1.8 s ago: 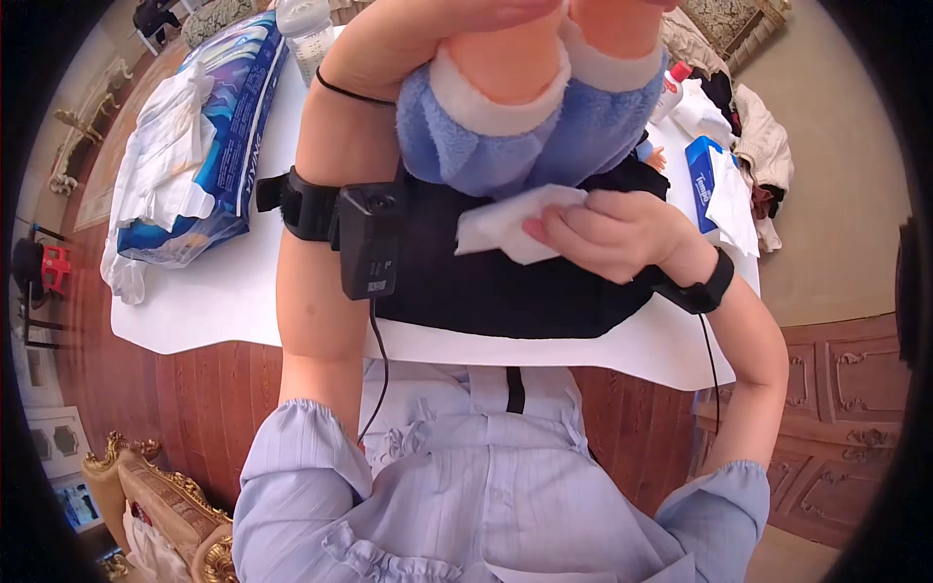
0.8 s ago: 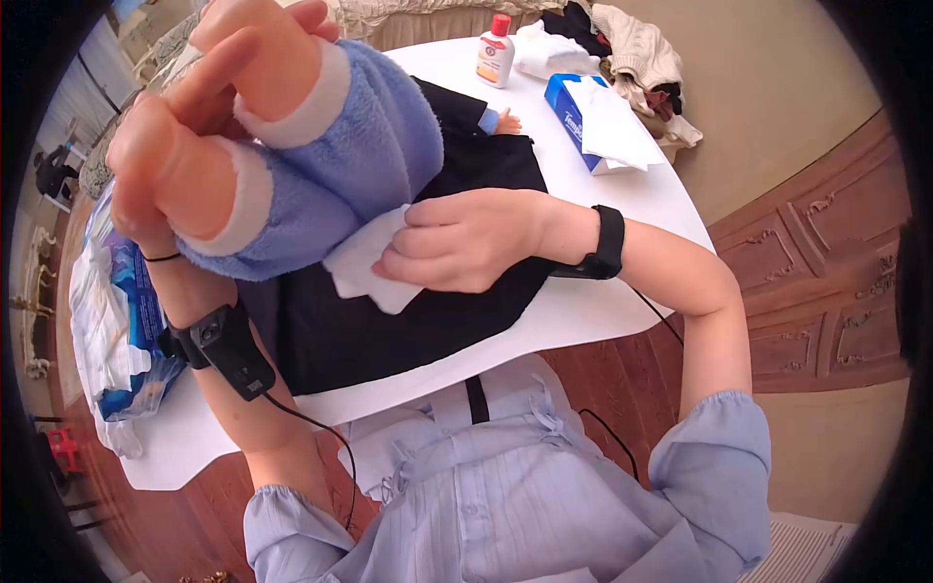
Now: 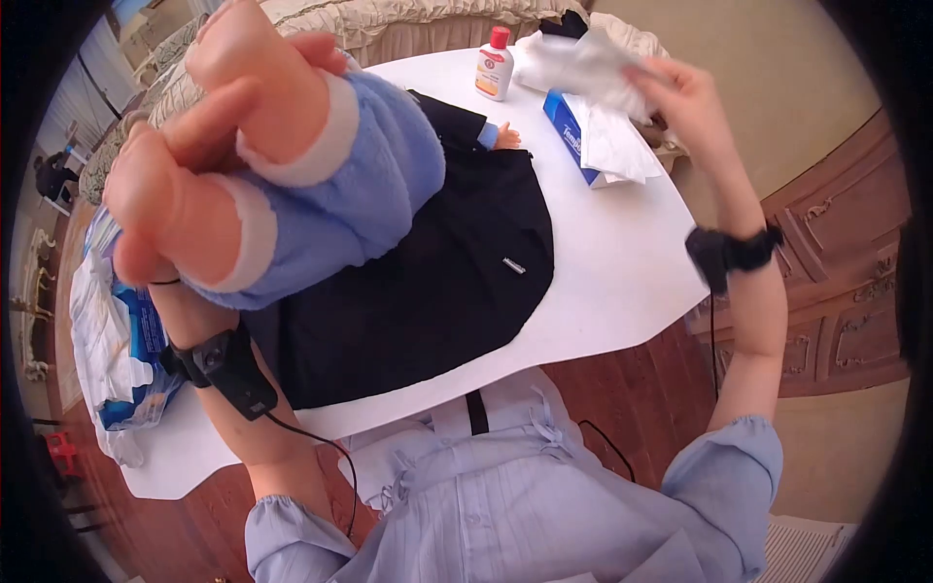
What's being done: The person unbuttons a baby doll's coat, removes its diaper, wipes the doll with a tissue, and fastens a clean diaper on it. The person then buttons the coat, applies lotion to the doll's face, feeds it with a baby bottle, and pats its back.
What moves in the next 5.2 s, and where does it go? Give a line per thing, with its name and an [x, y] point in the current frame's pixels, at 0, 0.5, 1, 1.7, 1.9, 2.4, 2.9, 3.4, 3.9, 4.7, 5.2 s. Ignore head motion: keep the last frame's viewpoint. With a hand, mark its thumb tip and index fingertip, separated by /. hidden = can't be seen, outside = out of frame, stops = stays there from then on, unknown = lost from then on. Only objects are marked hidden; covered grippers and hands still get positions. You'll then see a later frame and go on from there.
baby doll in blue outfit: [328, 204] [364, 148] [344, 209] [307, 268] stops
white tissue: [586, 70] [543, 56] [536, 64] stops
white patterned diaper: [105, 335] [105, 335] [105, 335] [105, 335] [99, 332] [53, 364] [333, 505] [301, 456] [296, 467] [205, 428] [244, 471]
left hand: [121, 282]/[237, 102] [458, 436]/[491, 384] [430, 435]/[466, 396] [118, 387]/[84, 363] [108, 374]/[82, 352] unknown
right hand: [629, 76]/[618, 70] [558, 33]/[555, 31] [538, 82]/[523, 43] [427, 376]/[380, 322] [427, 374]/[381, 321] [355, 407]/[267, 301] [210, 490]/[109, 360] [264, 366]/[262, 338] [253, 482]/[265, 446] [419, 504]/[424, 484] [215, 502]/[188, 436]

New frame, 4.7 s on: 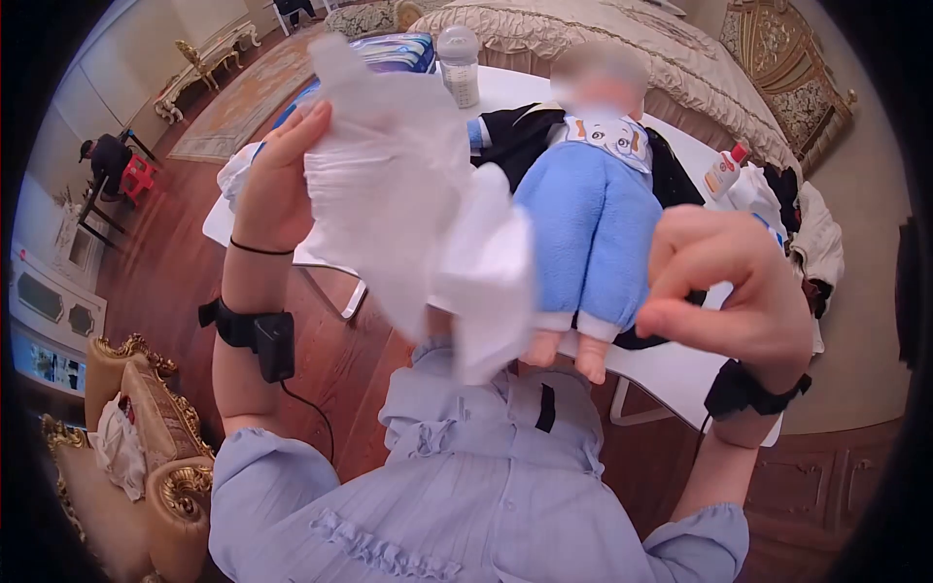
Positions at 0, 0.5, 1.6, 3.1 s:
white patterned diaper: [415, 204] [453, 237] [518, 206] [438, 238]
left hand: [325, 106]/[362, 96] [411, 103]/[437, 72] [451, 117]/[443, 96] [409, 177]/[404, 145]
right hand: [648, 288]/[655, 282] [474, 203]/[467, 171] [582, 140]/[564, 116] [586, 331]/[567, 310]

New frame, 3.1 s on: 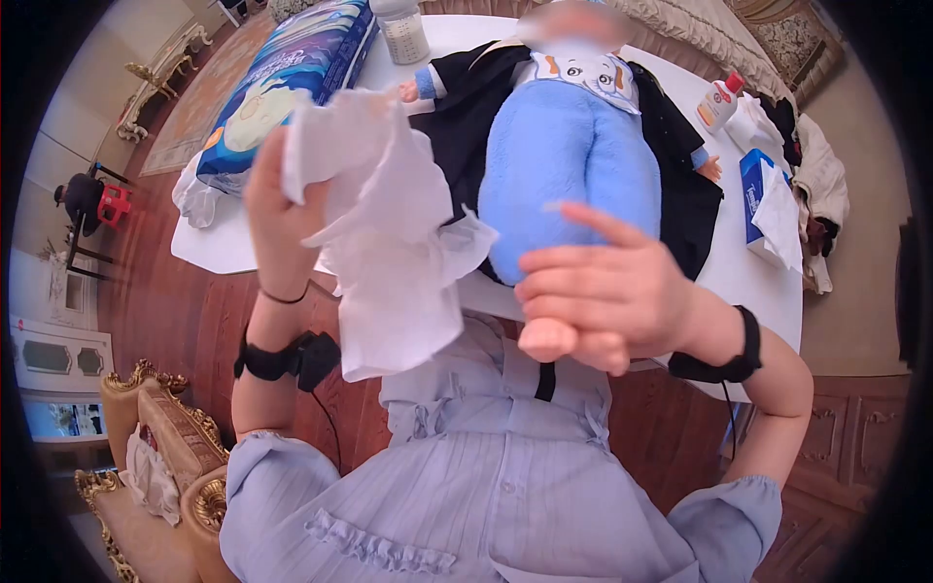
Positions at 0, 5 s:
baby doll in blue outfit: [571, 146] [590, 90]
white patterned diaper: [382, 226] [584, 229]
left hand: [329, 166]/[320, 129] [619, 221]/[628, 217]
right hand: [570, 321]/[544, 299] [694, 23]/outside

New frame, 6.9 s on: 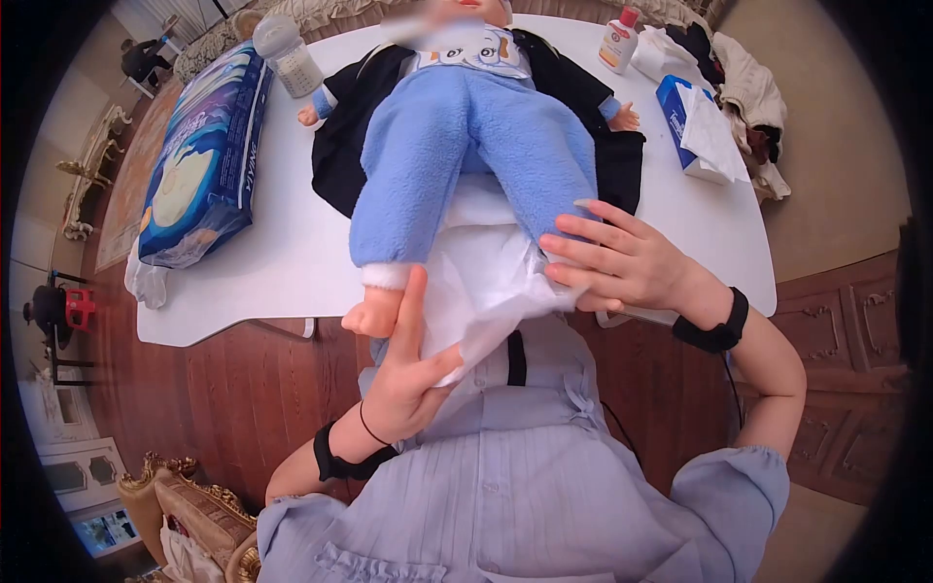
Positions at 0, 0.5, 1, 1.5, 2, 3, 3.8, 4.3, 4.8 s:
baby doll in blue outfit: [469, 117] [473, 117] [466, 75] stops
white patterned diaper: [481, 277] [495, 296] [500, 289] [504, 270] [478, 289] [490, 273] [480, 153] [465, 140] [472, 134]
left hand: [454, 369]/[483, 354] [473, 441]/[501, 409] [487, 448]/[514, 421] [488, 335]/[509, 328] [410, 307]/[449, 270] [415, 239]/[475, 196] [376, 164]/[401, 147] [402, 160]/[401, 119] [351, 92]/[362, 88]
right hand: [589, 273]/[559, 264] [591, 296]/[572, 278] [613, 309]/[596, 292] [552, 167]/[541, 125] [572, 160]/[547, 144] [581, 302]/[519, 265] [561, 133]/[539, 161] [531, 219]/[532, 178] [563, 87]/[551, 105]

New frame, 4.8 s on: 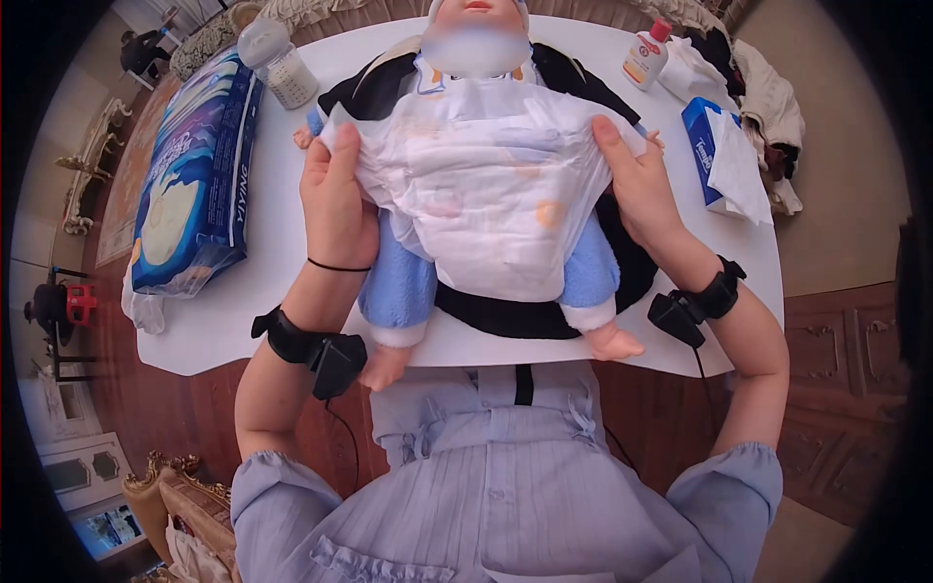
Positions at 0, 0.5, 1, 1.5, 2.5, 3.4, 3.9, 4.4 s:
white patterned diaper: [488, 182] [481, 180] [495, 193] [506, 191] [484, 180] [493, 191] [490, 190] [499, 204]
left hand: [345, 125]/[359, 118] [371, 105]/[372, 97] [435, 86]/[423, 52] [534, 117]/[512, 96] [555, 104]/[567, 87] [565, 114]/[551, 100] [565, 114]/[553, 101] [575, 164]/[555, 139]
right hand: [594, 126]/[576, 140] [598, 96]/[578, 102] [614, 150]/[609, 134] [596, 319]/[586, 303] [597, 189]/[597, 171] [630, 130]/[620, 147] [610, 161]/[623, 173] [616, 122]/[621, 137]

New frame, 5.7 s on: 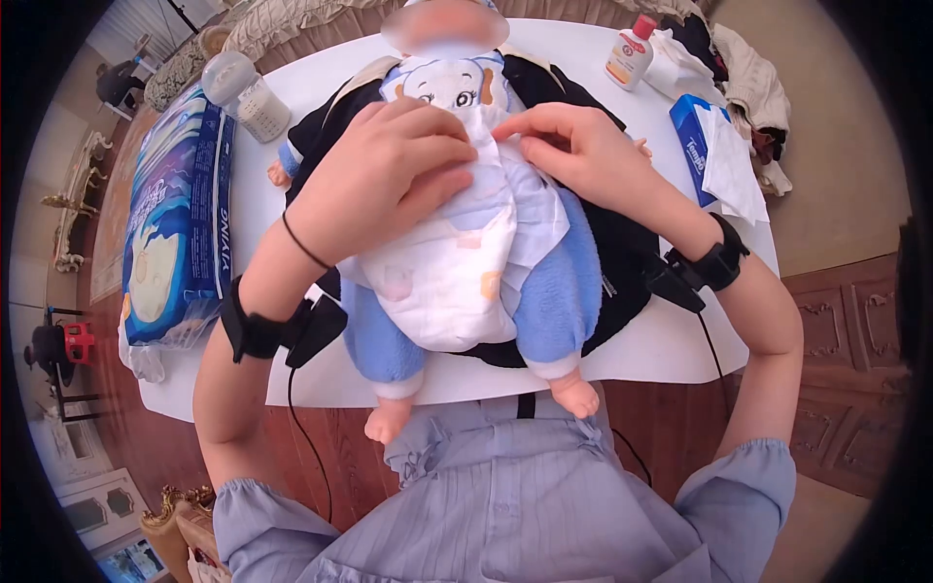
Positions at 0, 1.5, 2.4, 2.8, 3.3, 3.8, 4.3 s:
baby doll in blue outfit: [459, 189] [509, 166] [477, 177] [469, 181] stops
white patterned diaper: [452, 248] [454, 237] [461, 218] [464, 217] [460, 230] [456, 235] [437, 234]
left hand: [456, 181]/[467, 159] [359, 269]/[349, 185] [365, 166]/[371, 171] [335, 168]/[345, 176] [331, 149]/[331, 160] [386, 159]/[366, 161] [312, 267]/[321, 214]
right hand: [526, 146]/[507, 139] [392, 140]/[383, 132] [344, 132]/[340, 125] [351, 154]/[356, 143] [368, 152]/[374, 145] [359, 154]/[357, 149] [558, 193]/[525, 151]

